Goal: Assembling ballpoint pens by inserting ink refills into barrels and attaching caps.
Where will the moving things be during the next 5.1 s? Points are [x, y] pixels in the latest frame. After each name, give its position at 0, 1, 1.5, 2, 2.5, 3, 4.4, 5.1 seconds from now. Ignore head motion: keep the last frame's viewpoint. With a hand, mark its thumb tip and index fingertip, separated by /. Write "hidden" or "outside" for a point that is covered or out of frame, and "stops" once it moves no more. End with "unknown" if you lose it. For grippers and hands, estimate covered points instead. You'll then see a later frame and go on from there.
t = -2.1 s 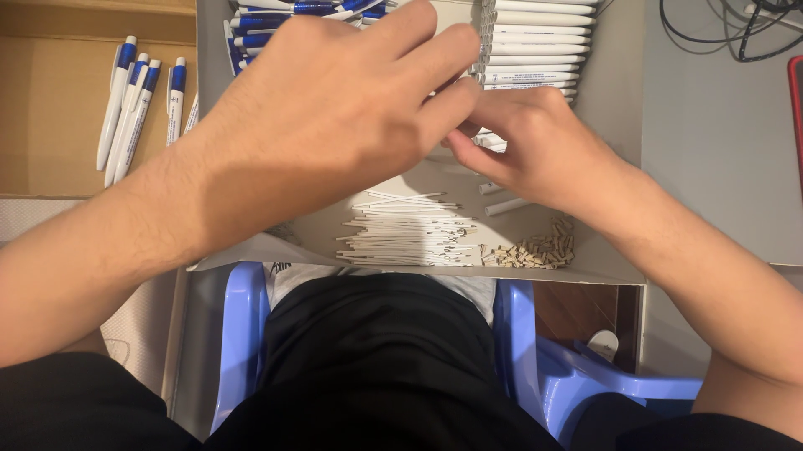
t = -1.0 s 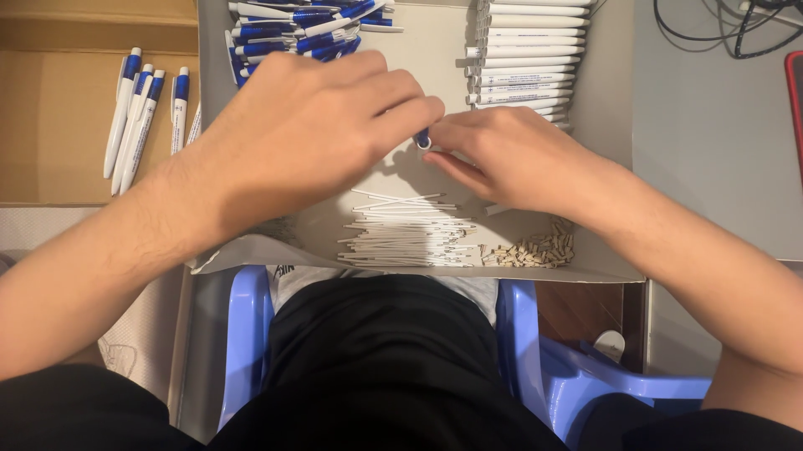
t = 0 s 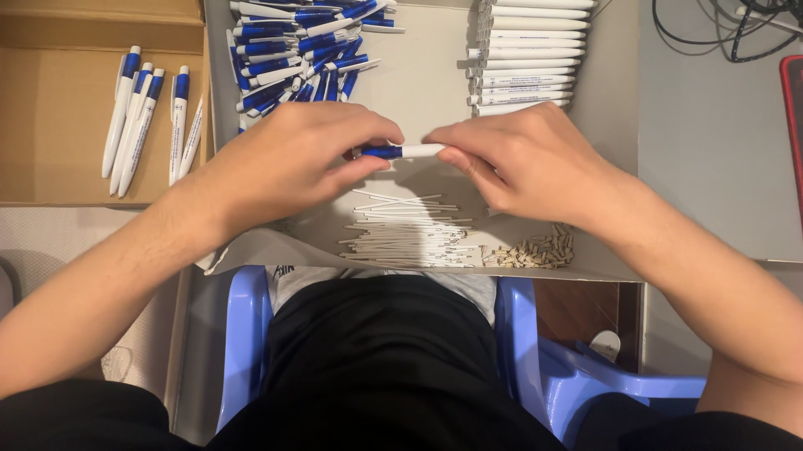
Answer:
left hand: [383, 170]/[398, 146] [390, 173]/[404, 148] [398, 172]/[403, 144] [392, 169]/[399, 139] [392, 177]/[394, 147] [393, 173]/[393, 149] [399, 186]/[395, 166] [398, 185]/[395, 163]
right hand: [448, 152]/[430, 144] [443, 157]/[447, 146] [447, 161]/[444, 134] [443, 154]/[446, 142] [447, 145]/[437, 143] [443, 156]/[443, 149] [446, 171]/[449, 154] [442, 171]/[445, 153]

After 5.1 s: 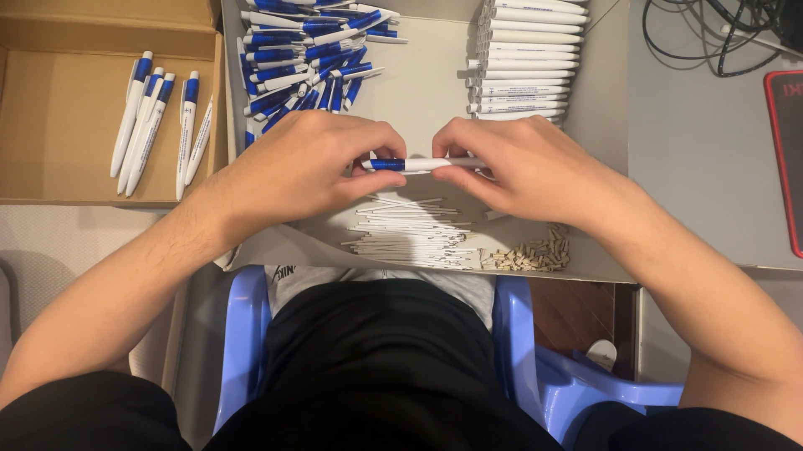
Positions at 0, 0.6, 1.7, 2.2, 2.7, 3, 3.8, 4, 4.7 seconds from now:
white pen with blue cap: [427, 164] [428, 164] [426, 154] [302, 101] [100, 76] [136, 111] [175, 110] [195, 110] [195, 110]
left hand: [400, 186]/[397, 165] [399, 182]/[396, 162] [398, 167]/[396, 150] [306, 98]/[287, 60] [99, 5]/[71, 33] [152, 55]/[110, 43] [283, 98]/[267, 112] [304, 160]/[283, 174] [263, 170]/[268, 184]
right hand: [442, 173]/[445, 156] [443, 170]/[447, 158] [445, 161]/[451, 145] [463, 168]/[440, 148] [534, 217]/[555, 226] [538, 227]/[560, 220] [525, 209]/[529, 193] [524, 209]/[525, 195] [520, 212]/[527, 199]

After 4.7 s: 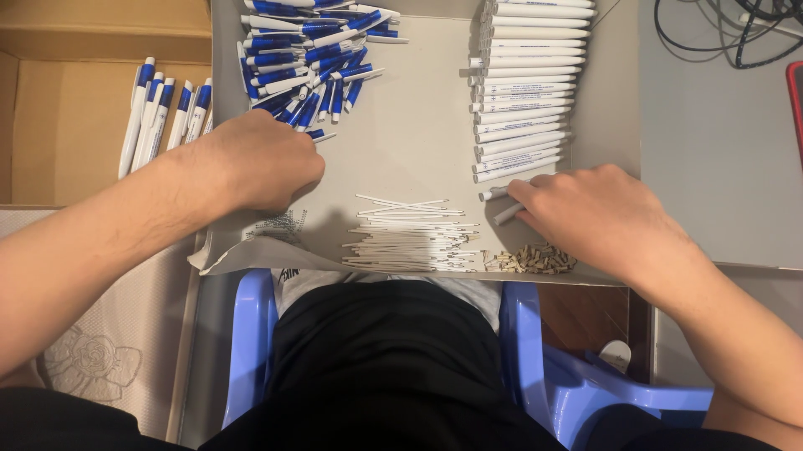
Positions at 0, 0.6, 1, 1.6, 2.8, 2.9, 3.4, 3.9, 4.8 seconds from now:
white pen barrel: [509, 214] [507, 215] [503, 211] [503, 206] [500, 202] stops
thin white ink refill: hidden hidden hidden hidden [411, 205] [406, 188] [354, 148] [353, 165] [375, 103]
left hand: [266, 173]/[272, 186] [287, 180]/[279, 182] [290, 170]/[290, 170] [289, 163]/[292, 163] [371, 185]/[357, 192] [365, 184]/[348, 186] [311, 173]/[303, 154] [297, 183]/[308, 181] [337, 143]/[327, 147]
right hand: [525, 212]/[533, 198] [521, 215]/[534, 201] [514, 216]/[533, 201] [508, 212]/[532, 203] [510, 213]/[533, 205] [512, 212]/[534, 207] [504, 216]/[533, 210] [508, 216]/[536, 211] [510, 217]/[519, 210]

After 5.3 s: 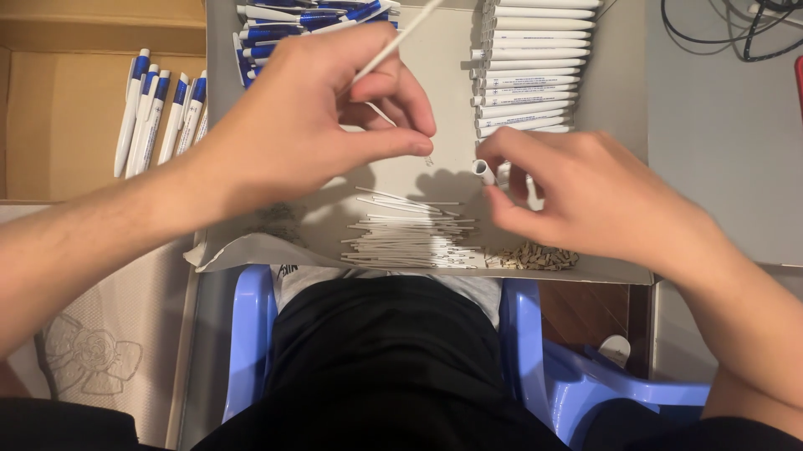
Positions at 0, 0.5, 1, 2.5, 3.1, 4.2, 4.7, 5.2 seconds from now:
white pen barrel: [487, 174] [497, 135] [491, 157] [529, 155] [498, 174] [467, 164] [471, 160] [469, 157]
thin white ink refill: [391, 45] [401, 113] [394, 48] [422, 141] [426, 162] hidden hidden hidden
small metal spring: [429, 159] hidden hidden [476, 137] [450, 166] hidden hidden hidden
left hand: [430, 145]/[391, 123] [355, 147]/[329, 156] [431, 136]/[386, 123] [406, 151]/[348, 166] [429, 169]/[411, 160] [390, 134]/[446, 129] [354, 102]/[349, 89] [279, 142]/[271, 146]
right hand: [492, 192]/[493, 172] [492, 146]/[499, 133] [452, 188]/[462, 155] [510, 152]/[500, 158] [492, 171]/[475, 177] [463, 174]/[447, 162] [463, 171]/[453, 157] [460, 169]/[444, 153]

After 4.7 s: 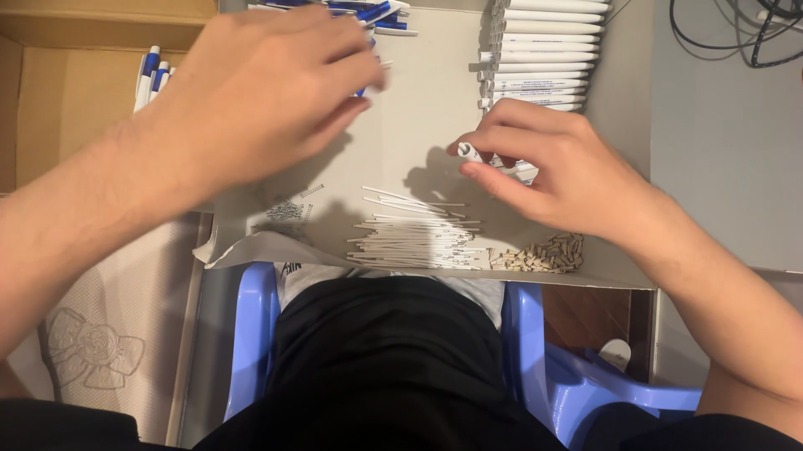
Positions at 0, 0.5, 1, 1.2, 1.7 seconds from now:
left hand: [360, 98]/[355, 85] [283, 138]/[275, 141] [268, 137]/[268, 161] [223, 118]/[245, 144] [295, 163]/[281, 171]

